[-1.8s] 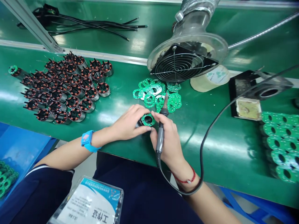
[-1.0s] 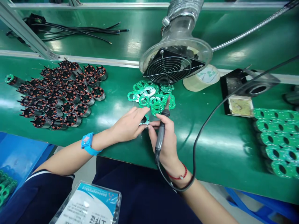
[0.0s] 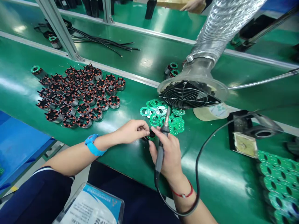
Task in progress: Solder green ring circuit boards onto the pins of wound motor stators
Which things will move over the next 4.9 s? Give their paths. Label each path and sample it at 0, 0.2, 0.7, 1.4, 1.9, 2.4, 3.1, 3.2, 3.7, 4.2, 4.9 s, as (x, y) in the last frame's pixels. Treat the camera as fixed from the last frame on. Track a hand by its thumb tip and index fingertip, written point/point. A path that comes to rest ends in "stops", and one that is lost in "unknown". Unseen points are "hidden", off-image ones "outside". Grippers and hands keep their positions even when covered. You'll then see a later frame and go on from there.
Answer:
soldering iron: (162, 146) (163, 151) (186, 158) (162, 142) (169, 142) (161, 148) (180, 160) (180, 160) (176, 150) (165, 142) (162, 150)
left hand: (150, 133)/(148, 134) (146, 130)/(145, 132) (142, 129)/(142, 132) (142, 128)/(143, 131) (141, 128)/(142, 132) (145, 129)/(145, 132) (141, 128)/(141, 131) (141, 128)/(141, 131) (141, 128)/(141, 130) (141, 133)/(143, 133) (145, 130)/(145, 132)
right hand: (151, 141)/(153, 129) (155, 142)/(153, 132) (178, 154)/(173, 145) (152, 142)/(154, 127) (154, 139)/(162, 126) (151, 141)/(150, 130) (169, 155)/(166, 146) (168, 155)/(166, 146) (163, 145)/(168, 133) (150, 140)/(157, 126) (153, 142)/(151, 132)

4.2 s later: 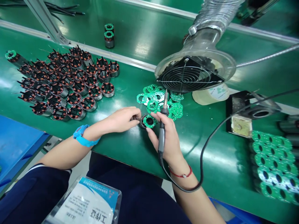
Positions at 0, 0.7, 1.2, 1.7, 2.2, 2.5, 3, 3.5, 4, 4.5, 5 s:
soldering iron: (163, 129) (159, 137) (168, 137) (184, 145) (178, 146) (178, 149) (168, 131) (165, 131) (163, 131) (164, 130) (207, 123)
wound stator with green ring board: (148, 121) (147, 123) (149, 122) (150, 121) (151, 121) (151, 121) (150, 122) (149, 121) (155, 121) (163, 123) (161, 121)
left hand: (137, 122)/(140, 121) (141, 119)/(141, 121) (142, 114)/(139, 118) (143, 112)/(139, 117) (142, 111)/(138, 116) (143, 110)/(139, 115) (143, 110)/(140, 114) (146, 128)/(151, 114) (147, 127)/(153, 111) (150, 127)/(156, 115) (148, 123)/(152, 110)
right hand: (147, 128)/(154, 113) (150, 130)/(148, 119) (157, 130)/(160, 118) (168, 138)/(169, 128) (163, 139)/(165, 130) (161, 139)/(162, 131) (154, 126)/(162, 113) (153, 125)/(158, 116) (148, 126)/(158, 114) (150, 124)/(157, 113) (202, 114)/(209, 102)

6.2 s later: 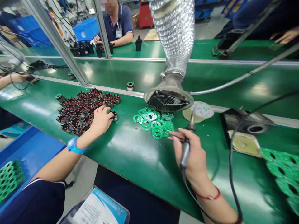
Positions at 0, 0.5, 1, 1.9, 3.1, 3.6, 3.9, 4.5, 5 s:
soldering iron: (187, 146) (159, 140) (170, 158) (182, 162) (180, 164) (175, 162) (167, 151) (155, 148) (164, 152)
wound motor stator: (113, 116) (136, 135) (136, 134) (138, 135) (139, 137) (138, 137) (137, 137) (138, 141) (140, 143)
green ring circuit board: hidden (155, 134) (149, 136) (149, 136) (149, 136) (149, 136) (152, 141) (149, 145) (155, 151)
left hand: (112, 120)/(113, 119) (126, 137)/(127, 128) (136, 141)/(140, 130) (138, 141)/(145, 131) (138, 142)/(146, 133) (139, 142)/(145, 133) (141, 145)/(142, 134) (138, 148)/(144, 140) (135, 147)/(142, 142)
right hand: (173, 139)/(176, 130) (156, 140)/(152, 132) (159, 148)/(157, 137) (167, 154)/(163, 149) (165, 155)/(163, 150) (163, 153)/(163, 143) (154, 145)/(160, 135) (140, 146)/(150, 135) (146, 153)/(156, 139)

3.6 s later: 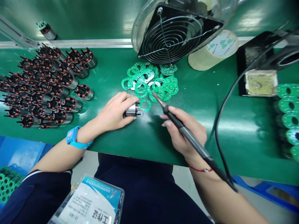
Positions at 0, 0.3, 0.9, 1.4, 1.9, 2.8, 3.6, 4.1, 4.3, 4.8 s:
soldering iron: (185, 131) (173, 120) (157, 121) (169, 122) (148, 114) (161, 120) (157, 116) (148, 120) (152, 121) (185, 113)
wound motor stator: (131, 110) (129, 111) (132, 116) (135, 118) (133, 111) (140, 113) (138, 112) (137, 110) (136, 109) (138, 108)
green ring circuit board: (145, 105) (150, 111) (147, 117) (155, 122) (144, 108) (142, 112) (140, 108) stops
left hand: (133, 116)/(139, 102) (137, 120)/(136, 106) (134, 125)/(140, 112) (130, 125)/(137, 115) (133, 116)/(135, 109) (142, 117)/(148, 109) (136, 120)/(142, 98) (139, 105)/(133, 108) (137, 105)/(132, 107) (133, 101)/(130, 104)
right hand: (167, 122)/(167, 111) (155, 116)/(161, 101) (137, 122)/(148, 104) (145, 128)/(155, 107) (136, 110)/(139, 99) (148, 116)/(154, 101) (144, 118)/(144, 99) (134, 118)/(132, 102) (139, 116)/(133, 104) (168, 111)/(167, 94)

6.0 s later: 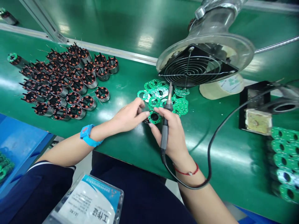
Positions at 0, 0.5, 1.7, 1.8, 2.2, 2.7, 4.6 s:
soldering iron: (165, 126) (164, 126) (184, 136) (186, 137) (163, 126) (163, 127) (192, 144)
wound motor stator: (152, 118) (149, 119) (149, 119) (149, 119) (151, 118) (147, 121) (147, 120)
green ring circuit board: (155, 117) (151, 118) (150, 118) (151, 118) (153, 117) (149, 121) (148, 120)
left hand: (146, 114)/(144, 112) (147, 114)/(147, 118) (141, 113)/(140, 116) (141, 113)/(139, 115) (141, 116)/(145, 114) (146, 118)/(145, 119) (140, 114)/(139, 118)

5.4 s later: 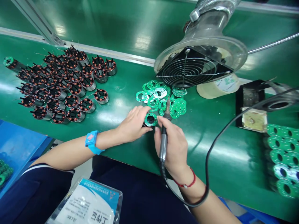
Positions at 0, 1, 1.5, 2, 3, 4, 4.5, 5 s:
soldering iron: (164, 134) (162, 126) (162, 128) (164, 128) (235, 114) (171, 120) (165, 128) (197, 148)
wound motor stator: (149, 121) (152, 120) (155, 122) (161, 123) (156, 34) (136, 32) stops
green ring circuit board: (150, 119) (154, 120) (157, 122) (164, 123) (159, 28) (137, 23) stops
wound motor stator: (101, 96) (101, 96) (101, 96) (101, 96) hidden (136, 124) (142, 122) (148, 122)
green ring circuit board: hidden hidden hidden hidden hidden (165, 111) (156, 120) (156, 120)
left hand: (149, 127)/(152, 112) (147, 125)/(152, 107) (145, 123)/(148, 112) (145, 123)/(148, 105) (152, 43)/(145, 35) (128, 126)/(132, 112) (141, 128)/(144, 113) (143, 125)/(153, 114)
right hand: (156, 128)/(157, 117) (150, 124)/(154, 110) (150, 124)/(155, 110) (154, 123)/(160, 109) (226, 106)/(230, 90) (165, 120)/(166, 107) (160, 127)/(156, 115) (182, 139)/(177, 133)

